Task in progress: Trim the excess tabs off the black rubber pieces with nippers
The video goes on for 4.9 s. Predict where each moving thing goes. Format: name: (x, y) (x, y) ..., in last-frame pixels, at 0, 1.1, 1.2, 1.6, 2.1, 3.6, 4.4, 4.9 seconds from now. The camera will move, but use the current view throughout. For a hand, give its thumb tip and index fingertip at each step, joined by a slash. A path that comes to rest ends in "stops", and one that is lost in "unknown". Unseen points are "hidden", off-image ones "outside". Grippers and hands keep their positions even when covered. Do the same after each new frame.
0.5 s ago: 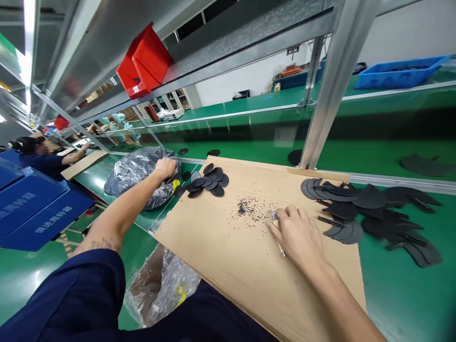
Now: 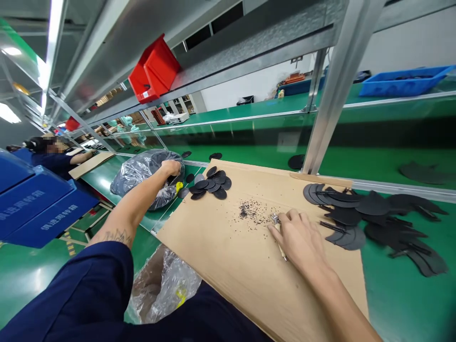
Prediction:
black oval rubber piece: hidden hidden hidden hidden (197, 181) (293, 209) (253, 220) (244, 228)
curved black rubber piece with tabs: (296, 162) (296, 162) (296, 162) (296, 162) (296, 162) (283, 163) (253, 219) (244, 228)
right hand: (274, 222)/(279, 220) (273, 220)/(279, 217) (274, 220)/(279, 217) (274, 223)/(279, 221) (275, 227)/(279, 224) (295, 210)/(297, 205) (261, 225)/(256, 222) (256, 232)/(249, 229)

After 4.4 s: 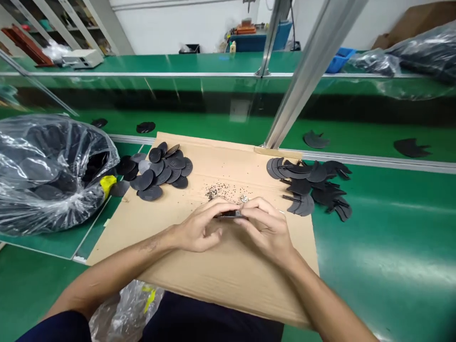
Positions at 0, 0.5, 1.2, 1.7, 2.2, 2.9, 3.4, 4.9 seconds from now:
black oval rubber piece: (229, 213) (220, 224) (223, 227) (219, 223) (219, 223) (220, 225) (219, 230) (213, 220)
curved black rubber piece with tabs: (231, 215) (220, 225) (223, 227) (220, 224) (220, 224) (220, 227) (219, 231) (213, 221)
left hand: (224, 224)/(241, 205) (230, 229)/(234, 213) (226, 226)/(234, 221) (227, 227)/(233, 215) (229, 229)/(234, 215) (227, 228)/(232, 218) (225, 227)/(229, 226) (221, 216)/(228, 209)
right hand: (239, 217)/(233, 215) (233, 225)/(225, 225) (232, 225)/(231, 234) (232, 226)/(224, 225) (233, 223)/(230, 229) (233, 225)/(228, 227) (231, 229)/(224, 230) (235, 212)/(234, 217)

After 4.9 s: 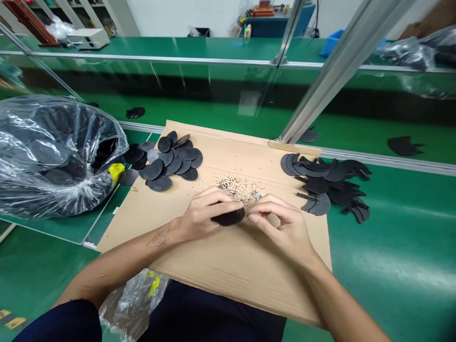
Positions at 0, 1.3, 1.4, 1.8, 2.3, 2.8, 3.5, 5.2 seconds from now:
cream-handled nippers: (265, 200) (263, 210) (263, 204) (270, 204) (257, 222) (251, 221) (254, 204) hidden
black oval rubber piece: (228, 217) (229, 199) (229, 199) (226, 207) (219, 218) (218, 223) (219, 196) (247, 195)
curved black rubber piece with tabs: (229, 218) (231, 201) (231, 201) (228, 209) (221, 219) (220, 223) (221, 197) (248, 195)
left hand: (236, 212)/(245, 206) (237, 205)/(238, 195) (237, 204)/(237, 194) (234, 206)/(233, 195) (225, 212)/(228, 209) (226, 214)/(229, 212) (225, 184)/(229, 180) (238, 200)/(233, 189)
right hand: (253, 210)/(250, 215) (262, 213)/(264, 196) (267, 209)/(263, 198) (262, 203)/(258, 199) (248, 225)/(241, 207) (248, 225)/(238, 210) (250, 208)/(249, 191) unknown

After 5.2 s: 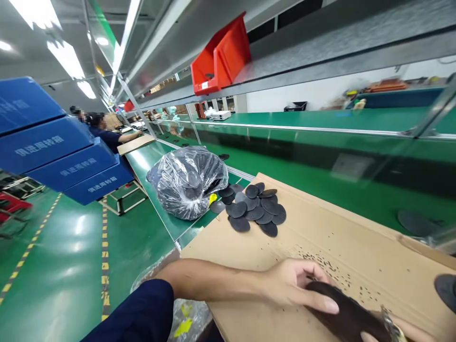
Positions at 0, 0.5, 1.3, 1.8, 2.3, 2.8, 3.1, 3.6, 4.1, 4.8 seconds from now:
black oval rubber piece: (346, 314) (340, 320) (317, 200) (300, 194) stops
curved black rubber piece with tabs: (348, 315) (345, 322) (319, 201) (300, 194) stops
curved black rubber piece with tabs: (417, 224) (417, 224) (417, 224) (417, 224) (389, 223) (305, 285) (311, 307) (297, 312) (299, 320) (303, 332)
left hand: (343, 318)/(326, 291) (342, 282)/(348, 309) (315, 197)/(320, 199) (355, 203)/(348, 198) (400, 215)/(390, 212) (302, 277)/(298, 269) (319, 298)/(312, 286) (325, 316)/(323, 308) (324, 333)/(325, 318) outside/(329, 329)

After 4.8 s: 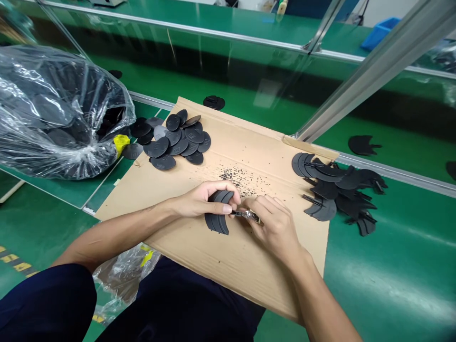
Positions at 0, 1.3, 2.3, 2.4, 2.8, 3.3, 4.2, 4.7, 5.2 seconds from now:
cream-handled nippers: (251, 216) (246, 204) (244, 203) (244, 205) (246, 205) (258, 199) (280, 203) (297, 211) (297, 211)
curved black rubber piece with tabs: (219, 212) (229, 192) (234, 197) (234, 200) (238, 200) (230, 227) (238, 191) (253, 200) (248, 205)
black oval rubber piece: hidden hidden hidden hidden hidden (165, 161) (165, 161) (165, 157) (218, 157)
left hand: (233, 210)/(236, 202) (233, 191)/(233, 178) (236, 198)/(233, 189) (235, 198)/(233, 190) (237, 198)/(234, 192) (239, 213)/(251, 200) (236, 183)/(235, 174) (181, 170)/(184, 162) (210, 152)/(212, 151)
right hand: (244, 207)/(241, 210) (250, 201)/(247, 203) (249, 199)/(248, 202) (251, 199)/(248, 202) (255, 199)/(250, 204) (260, 196)/(265, 199) (259, 197)/(266, 185) (255, 193)/(254, 191) (255, 200)/(252, 195)

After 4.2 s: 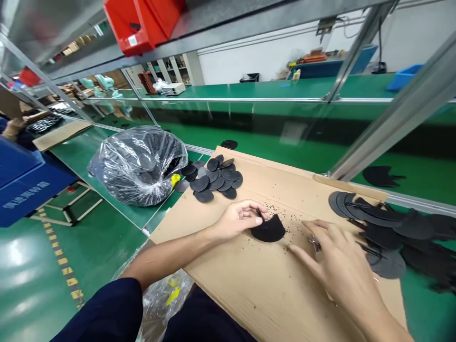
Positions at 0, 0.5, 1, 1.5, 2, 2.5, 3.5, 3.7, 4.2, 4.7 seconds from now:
cream-handled nippers: (318, 249) (342, 262) stops
curved black rubber piece with tabs: (269, 229) (288, 242) (288, 249) (286, 249) (282, 243) (275, 250) (278, 253) (277, 248) (289, 170) (284, 157)
black oval rubber piece: (204, 196) (204, 195) (251, 198) (280, 233) (273, 237) (267, 246) (272, 250) (272, 246) (285, 170) (280, 157)
left hand: (266, 221)/(264, 213) (215, 205)/(217, 199) (244, 193)/(244, 192) (270, 232)/(282, 220) (276, 248)/(284, 223) (276, 254)/(281, 247) (262, 253)/(289, 254) (259, 239)/(285, 246) (271, 168)/(270, 167) (260, 156)/(266, 158)
right hand: (291, 238)/(297, 226) (286, 232)/(285, 231) (287, 239)/(283, 235) (284, 242)/(281, 243) (284, 248)/(276, 246) (281, 254)/(269, 247) (279, 255)/(269, 252) (279, 251)/(271, 252) (310, 239)/(302, 231) (302, 249)/(290, 243)

